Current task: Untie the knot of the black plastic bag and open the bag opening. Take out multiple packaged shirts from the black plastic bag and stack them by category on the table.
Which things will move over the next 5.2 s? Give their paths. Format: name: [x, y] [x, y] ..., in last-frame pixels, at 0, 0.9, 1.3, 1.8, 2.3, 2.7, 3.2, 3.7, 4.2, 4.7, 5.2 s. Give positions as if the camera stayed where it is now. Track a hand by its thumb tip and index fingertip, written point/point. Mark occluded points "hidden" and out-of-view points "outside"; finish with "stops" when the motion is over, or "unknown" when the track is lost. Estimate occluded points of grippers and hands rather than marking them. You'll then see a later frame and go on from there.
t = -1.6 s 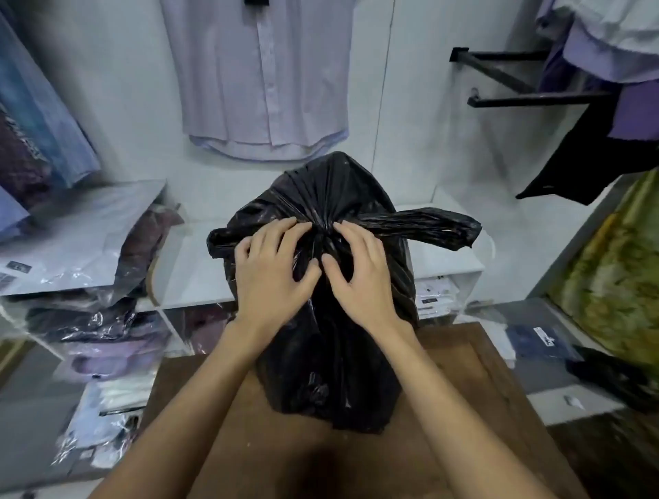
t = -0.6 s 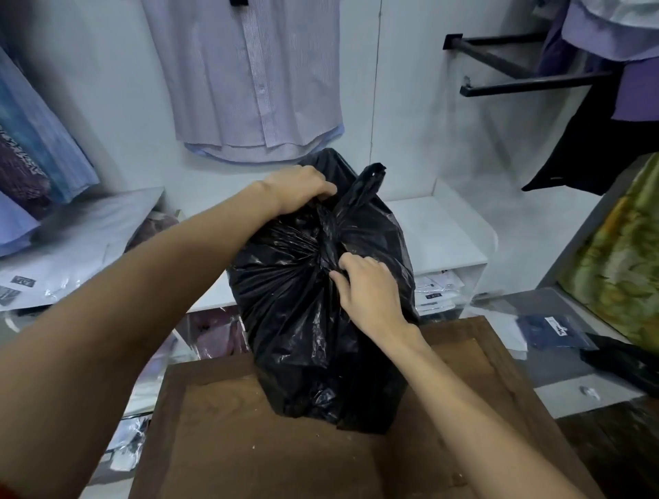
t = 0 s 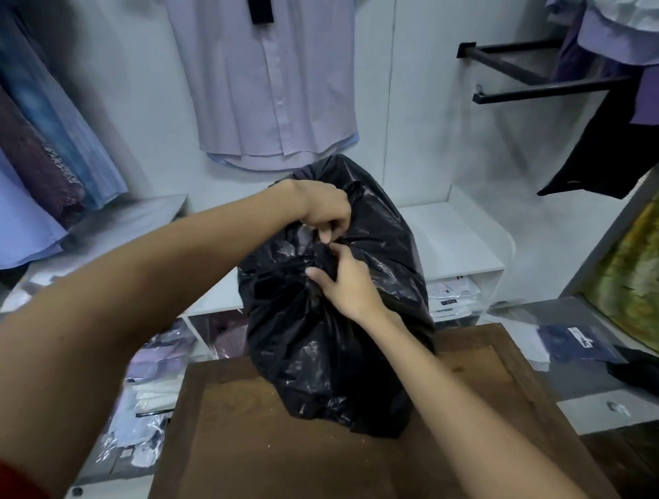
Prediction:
black plastic bag: [332, 303] [332, 303] [330, 299] [326, 278] [326, 278] [320, 282] [326, 337] [350, 344] [348, 326] [349, 332] [349, 332]
packaged slate blue shirt: hidden hidden hidden hidden hidden hidden [355, 317] [355, 317] [355, 317] [356, 294] [347, 198]
left hand: [317, 235]/[324, 241] [327, 189]/[318, 140] [306, 225]/[337, 169] [277, 150]/[279, 161] [267, 151]/[249, 162] [298, 217]/[300, 217] [284, 360]/[293, 342] [220, 358]/[217, 346] [330, 310]/[336, 286] [335, 310]/[325, 289] [257, 151]/[199, 111]
right hand: [308, 265]/[331, 247] [334, 276]/[335, 267] [328, 251]/[330, 189] [371, 207]/[366, 165] [373, 172]/[364, 182] [333, 207]/[328, 180] [363, 358]/[351, 320] [474, 337]/[439, 324] [377, 284]/[394, 301] [343, 290]/[353, 286] [354, 202]/[353, 196]

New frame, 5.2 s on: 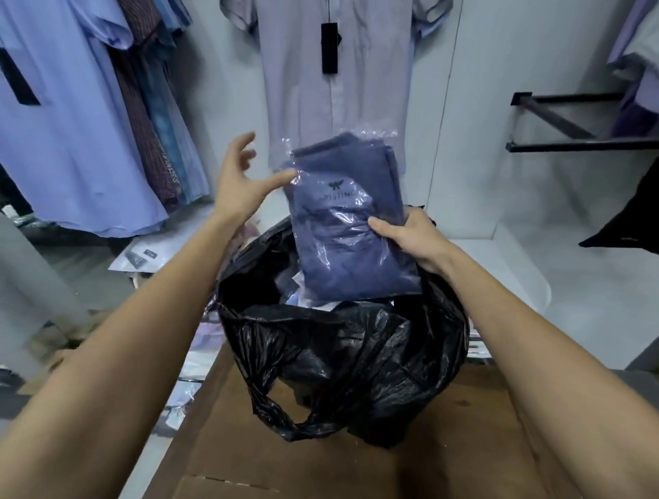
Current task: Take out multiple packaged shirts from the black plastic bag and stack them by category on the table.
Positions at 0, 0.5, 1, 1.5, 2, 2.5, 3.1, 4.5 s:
packaged slate blue shirt: [348, 218] [298, 204] [270, 218] [199, 371] [220, 470] [245, 457] stops
packaged black shirt: [356, 286] [356, 286] [356, 286] [356, 286] [356, 286] [356, 286] [371, 286] [344, 235]
left hand: [297, 176]/[263, 144] [274, 200]/[282, 198] [219, 193]/[221, 189] [182, 359]/[173, 347] [207, 460]/[169, 443] [246, 293]/[236, 267] [375, 310]/[345, 288] [311, 211]/[312, 209]
right hand: [370, 224]/[369, 219] [333, 203]/[343, 192] [283, 200]/[281, 184] [224, 365]/[231, 328] [244, 437]/[243, 399] [249, 301]/[239, 284] [383, 289]/[385, 269] [377, 211]/[415, 191]

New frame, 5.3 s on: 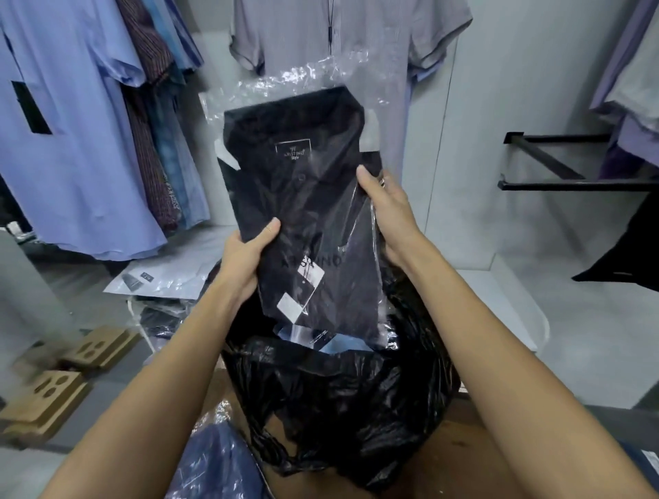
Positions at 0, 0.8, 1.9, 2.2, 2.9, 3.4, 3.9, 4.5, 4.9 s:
packaged black shirt: [304, 216] [160, 420] [257, 476] stops
packaged light blue Aristino polo: [335, 344] [335, 344] [335, 344] [335, 344] [322, 335] [333, 261] [335, 274] [344, 259] [284, 293]
left hand: [281, 225]/[279, 224] [124, 412]/[103, 407] [264, 281]/[261, 267] [366, 291]/[370, 278] [345, 320]/[339, 310] [325, 257]/[317, 267] [332, 257]/[346, 242] [329, 243]/[326, 234] [273, 275]/[270, 264]
right hand: [350, 171]/[351, 171] [198, 392]/[223, 344] [280, 288]/[281, 273] [383, 278]/[389, 263] [349, 347]/[358, 347] [380, 232]/[382, 228] [351, 243]/[352, 235] [380, 253]/[387, 238] [305, 295]/[312, 262]

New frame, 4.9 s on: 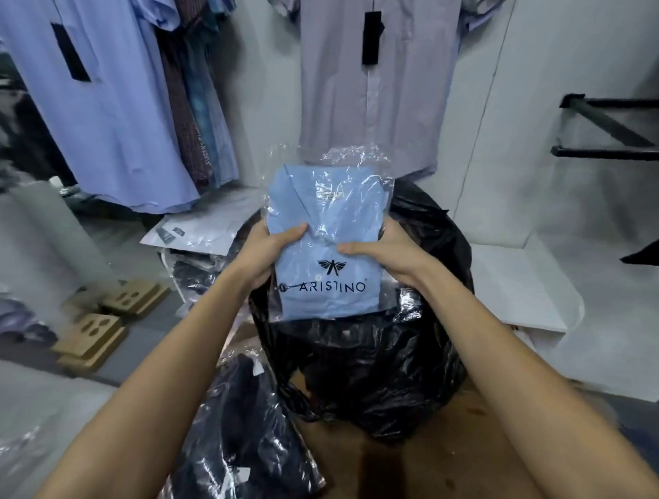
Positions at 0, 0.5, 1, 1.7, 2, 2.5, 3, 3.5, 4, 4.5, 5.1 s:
packaged light blue Aristino polo: [329, 239] [201, 387] [221, 443] [276, 399] stops
packaged navy shirt with STYLE tag: hidden [368, 305] [368, 305] [368, 305] [388, 303] [358, 283] [363, 256] [363, 214] [312, 181] [197, 346] [224, 433]
left hand: [307, 231]/[304, 221] [194, 377]/[186, 368] [199, 425]/[153, 415] [357, 257]/[349, 234] [392, 290]/[377, 257] [366, 242]/[356, 247] [331, 153]/[337, 171] [341, 198]/[336, 193] [290, 178]/[281, 164] [189, 325]/[169, 318] [203, 413]/[143, 407]
right hand: [340, 252]/[347, 221] [222, 380]/[243, 326] [238, 417]/[237, 370] [383, 264]/[389, 236] [450, 274]/[461, 244] [356, 286]/[378, 258] [369, 227]/[367, 199] [399, 189]/[395, 189] [356, 192]/[374, 170] [225, 323]/[248, 282] [252, 399]/[254, 355]

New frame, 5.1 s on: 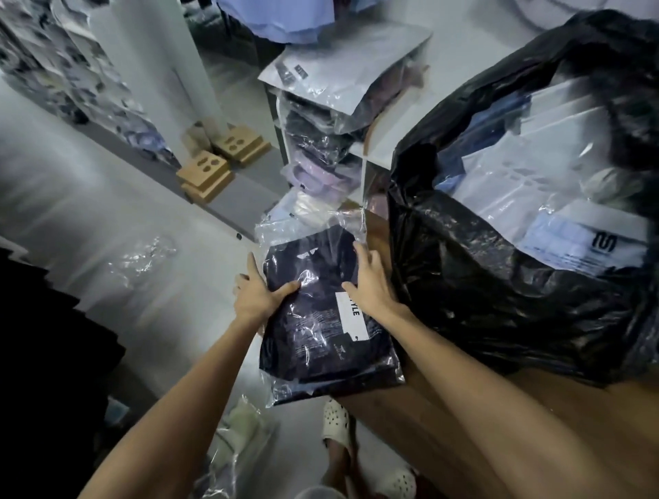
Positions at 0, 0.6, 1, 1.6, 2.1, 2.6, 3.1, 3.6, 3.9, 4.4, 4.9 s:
packaged navy shirt with STYLE tag: [319, 307] [387, 300] [387, 300] [387, 300] [387, 300] [387, 300] [387, 300] [387, 300] [387, 300] [387, 300] hidden
packaged checked polo with white collar: [582, 242] [582, 242] [582, 242] [590, 242] [573, 149] outside outside [356, 190] [314, 273] [319, 309] [330, 297]
left hand: [301, 281]/[249, 256] [511, 86]/[483, 42] outside [568, 210]/[558, 211] [604, 28]/[615, 32] [580, 60]/[583, 52] outside [323, 166]/[311, 155] [293, 253]/[282, 245] [311, 235]/[269, 211] [494, 119]/[485, 94]
right hand: [347, 284]/[357, 243] [504, 128]/[517, 85] outside outside [520, 150]/[564, 95] outside outside [359, 195]/[401, 135] [320, 269]/[358, 214] [329, 257]/[336, 220] [502, 139]/[511, 108]

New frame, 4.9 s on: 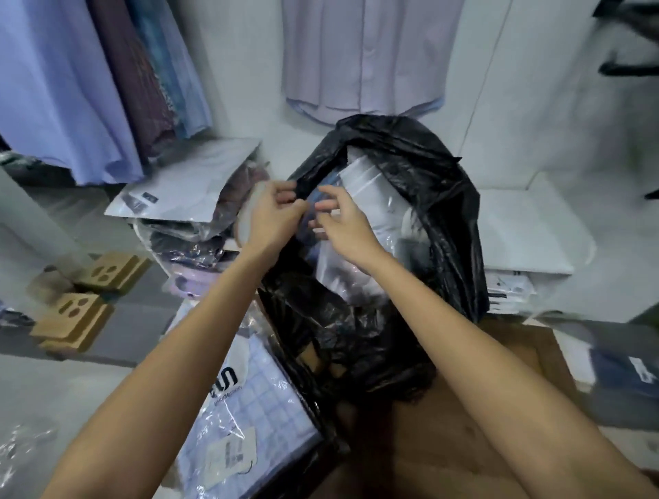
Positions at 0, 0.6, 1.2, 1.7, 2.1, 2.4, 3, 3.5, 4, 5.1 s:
packaged gray striped polo: [412, 255] [423, 257] [365, 224] [348, 151] [349, 121] [389, 115] [325, 163] [194, 337] [224, 402] [245, 331]
left hand: [310, 204]/[297, 188] [419, 247]/[394, 227] [333, 169]/[338, 177] [278, 79]/[259, 94] [324, 148]/[316, 135] [374, 179]/[392, 159] [283, 154]/[270, 133] [138, 310]/[137, 325] [203, 391]/[143, 401] [430, 235]/[406, 229]
right hand: [322, 216]/[319, 193] [448, 230]/[452, 209] [368, 230]/[411, 172] [389, 156]/[396, 141] [383, 137]/[419, 118] [370, 121]/[373, 120] [347, 141]/[356, 132] [219, 304]/[230, 264] [245, 371]/[248, 325] [473, 212]/[482, 181]

